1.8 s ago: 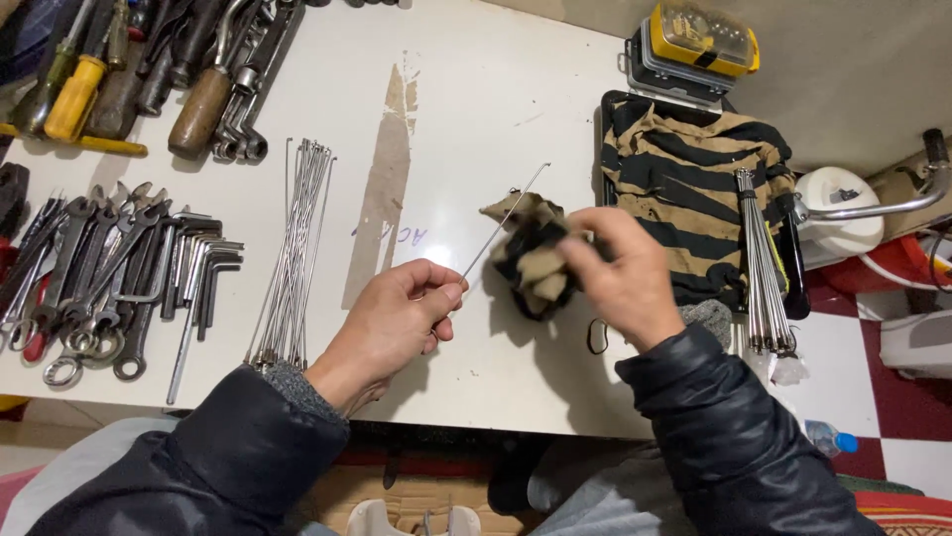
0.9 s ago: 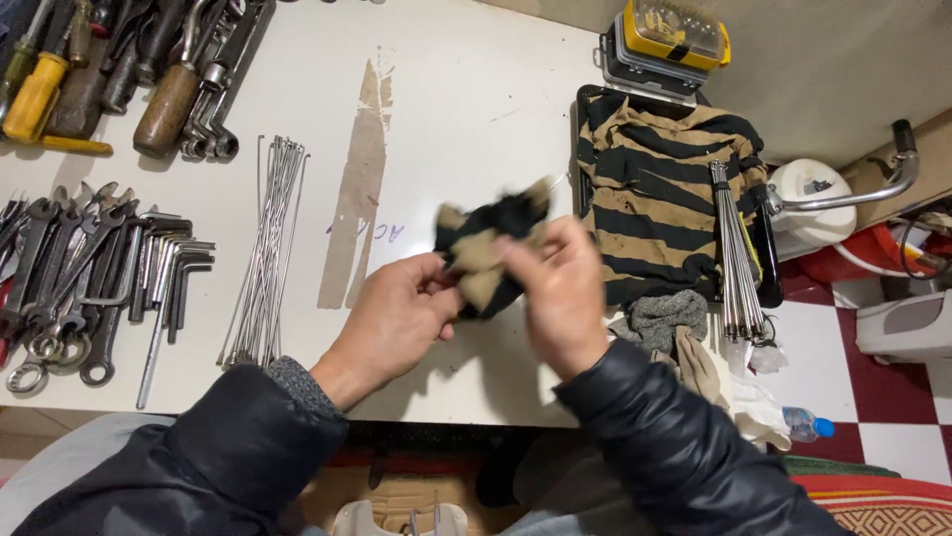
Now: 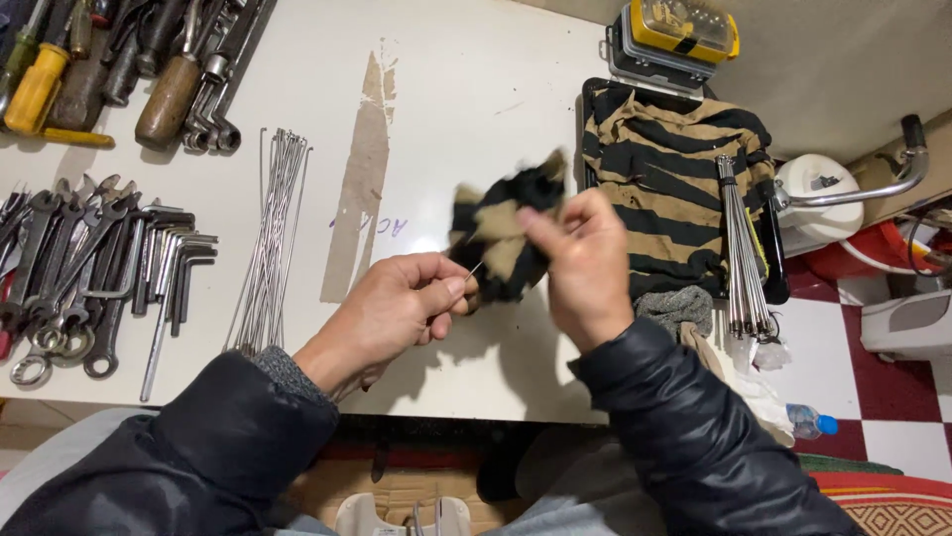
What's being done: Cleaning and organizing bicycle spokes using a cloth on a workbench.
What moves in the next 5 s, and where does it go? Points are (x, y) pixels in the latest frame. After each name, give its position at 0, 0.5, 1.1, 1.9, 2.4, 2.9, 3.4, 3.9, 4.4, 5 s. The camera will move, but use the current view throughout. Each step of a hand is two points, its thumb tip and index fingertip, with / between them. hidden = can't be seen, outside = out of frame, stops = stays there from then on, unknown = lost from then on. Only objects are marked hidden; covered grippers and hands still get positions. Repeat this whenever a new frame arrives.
black and tan striped rag: (506, 235) (566, 219) (552, 253) (527, 247) (510, 251) (524, 233) (549, 216) (535, 260) (550, 296) (547, 284)
single metal bicycle spoke: (483, 262) (467, 255) (468, 276) (470, 275) (466, 273) (471, 281) (474, 272) (463, 277) (424, 259) (465, 305)
left hand: (452, 286)/(467, 291) (434, 291)/(439, 286) (444, 304)/(451, 298) (448, 294)/(459, 285) (448, 295)/(455, 285) (453, 300)/(460, 292) (445, 297)/(457, 295) (439, 294)/(452, 291) (408, 262)/(423, 262) (446, 313)/(460, 312)
right hand: (521, 214)/(551, 223) (578, 196)/(601, 185) (583, 210)/(574, 205) (559, 201)/(565, 189) (534, 213)/(531, 201) (553, 204)/(548, 194) (582, 199)/(581, 187) (560, 215)/(558, 202) (567, 247)/(554, 227) (570, 251)/(561, 221)

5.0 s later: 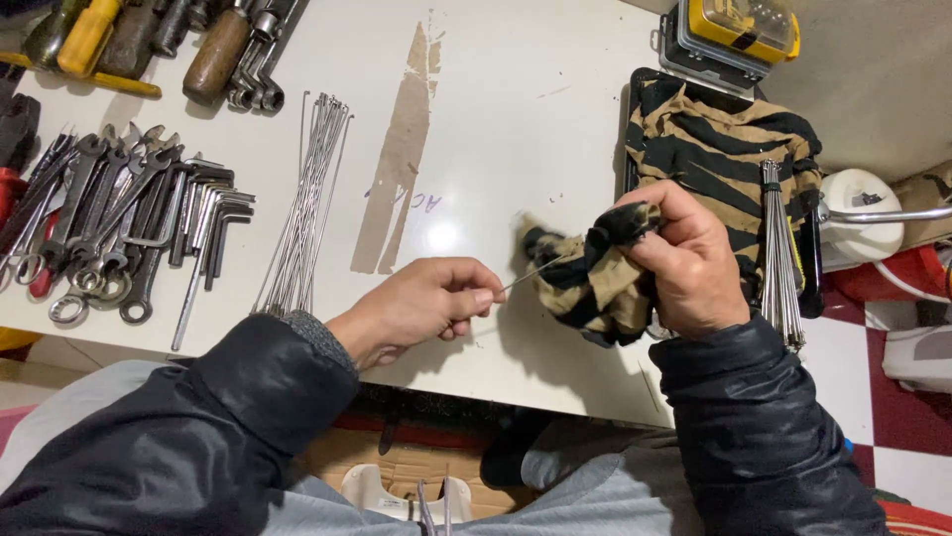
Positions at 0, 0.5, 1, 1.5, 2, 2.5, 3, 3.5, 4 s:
black and tan striped rag: (592, 275) (563, 256) (558, 288) (553, 242) (532, 238) (552, 230) (614, 201) (547, 236) (622, 197)
single metal bicycle spoke: (503, 289) (468, 255) (447, 231) (486, 240) (517, 252) (562, 226) (582, 234) (579, 209) (588, 219)
left hand: (483, 295)/(497, 296) (454, 266)/(460, 272) (442, 222)/(459, 235) (468, 256)/(477, 255) (496, 264)/(507, 262) (495, 285)/(503, 286) (488, 294)/(506, 298) (495, 287)/(506, 276) (480, 290)/(496, 285)
right hand: (620, 243)/(614, 211) (591, 252)/(569, 227) (581, 252)/(575, 226) (606, 211)/(601, 201) (578, 201)/(566, 198) (589, 192)/(589, 196) (676, 163)/(682, 164) (582, 205)/(584, 206) (678, 154)/(689, 166)

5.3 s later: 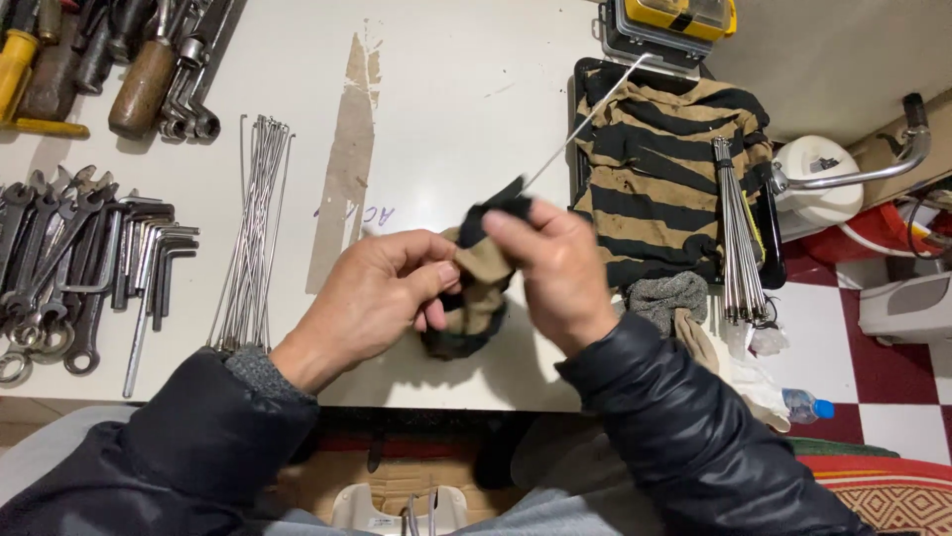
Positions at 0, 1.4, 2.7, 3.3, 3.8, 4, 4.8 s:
black and tan striped rag: (476, 275) (516, 225) (497, 244) (446, 278) (470, 269) (463, 260) (549, 206)
single metal bicycle spoke: (533, 180) (543, 191) (508, 233) (444, 215) (448, 208) (457, 214) (461, 242)
left hand: (451, 271)/(465, 269) (447, 282)/(471, 289) (438, 311)/(447, 306) (436, 218)/(450, 214) (436, 223)/(446, 223) (449, 225)/(454, 226) (437, 257)/(441, 268)
right hand: (490, 216)/(496, 217) (544, 180)/(544, 172) (547, 188)/(541, 190) (451, 298)/(458, 268) (458, 315)/(476, 242) (472, 303)/(469, 262) (566, 170)/(555, 144)

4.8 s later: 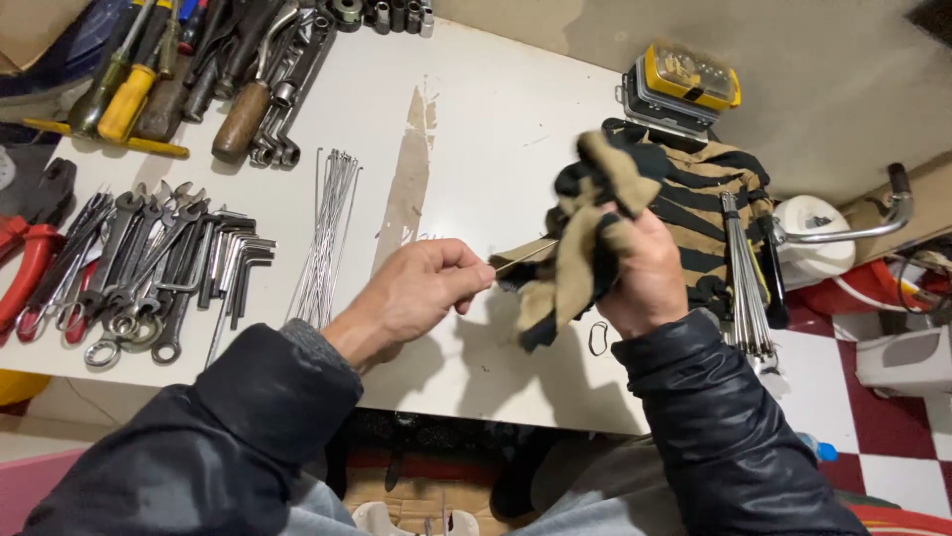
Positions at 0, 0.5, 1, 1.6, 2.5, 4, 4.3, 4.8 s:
black and tan striped rag: (580, 238) (598, 249) (622, 241) (587, 303) (597, 240) (543, 319) (545, 296) (577, 254)
single metal bicycle spoke: (503, 266) (515, 277) (509, 261) (521, 283) (510, 276) (491, 295) (449, 290) (497, 260)
left hand: (481, 279)/(483, 289) (494, 287)/(493, 299) (491, 272)/(481, 290) (501, 289)/(493, 306) (499, 280)/(502, 290) (486, 298)/(496, 298) (475, 290)/(481, 287) (481, 277)/(490, 266)
right hand: (596, 209)/(586, 186) (589, 231)/(593, 212) (640, 231)/(632, 200) (623, 254)/(608, 248) (587, 245)/(605, 217) (573, 276)/(568, 255) (557, 275)/(560, 261) (629, 232)/(632, 180)

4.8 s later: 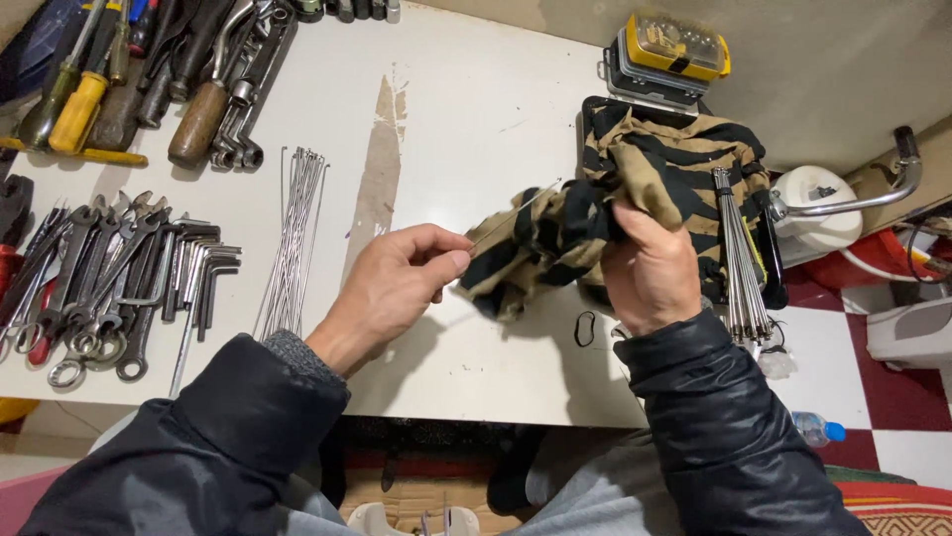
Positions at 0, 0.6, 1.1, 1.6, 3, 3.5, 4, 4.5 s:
black and tan striped rag: (562, 235) (556, 259) (553, 257) (520, 255) (533, 261) (594, 229) (562, 247) (532, 258)
single metal bicycle spoke: (479, 246) (494, 266) (492, 264) hidden (541, 242) (550, 252) (538, 252) (542, 227)
left hand: (463, 264)/(472, 252) (479, 285)/(484, 270) (471, 280)/(481, 267) (486, 277)/(488, 266) (480, 287)/(489, 290) (479, 310)/(483, 315) (474, 298)/(488, 305) (479, 290)/(487, 292)
right hand: (615, 209)/(616, 154) (578, 215)/(591, 186) (559, 212)/(571, 203) (509, 247)/(521, 212) (536, 231)/(546, 214) (632, 182)/(641, 167) (596, 182)/(614, 163) (525, 225)/(542, 197)

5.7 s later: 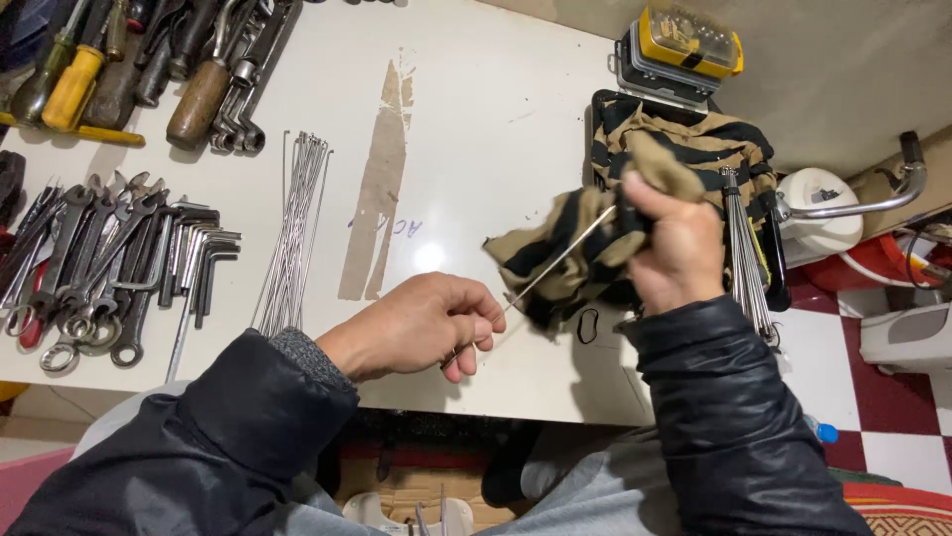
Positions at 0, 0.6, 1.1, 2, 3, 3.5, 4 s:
black and tan striped rag: (583, 246) (528, 252) (533, 248) (532, 223) (536, 263) (541, 283) (528, 304)
single metal bicycle spoke: (559, 259) (445, 216) (424, 211) hidden (443, 261) (457, 270) (452, 269)
left hand: (482, 323)/(492, 332) (467, 238)/(463, 231) (460, 233)/(451, 225) (453, 242)/(466, 250) (461, 259)/(464, 270) (473, 267)/(470, 279) (465, 265)/(459, 281)
right hand: (629, 178)/(647, 160) (550, 206)/(537, 170) (567, 207)/(560, 187) (592, 191)/(598, 182) (567, 236)/(557, 209) (581, 233)/(577, 229) (563, 247)/(558, 245)

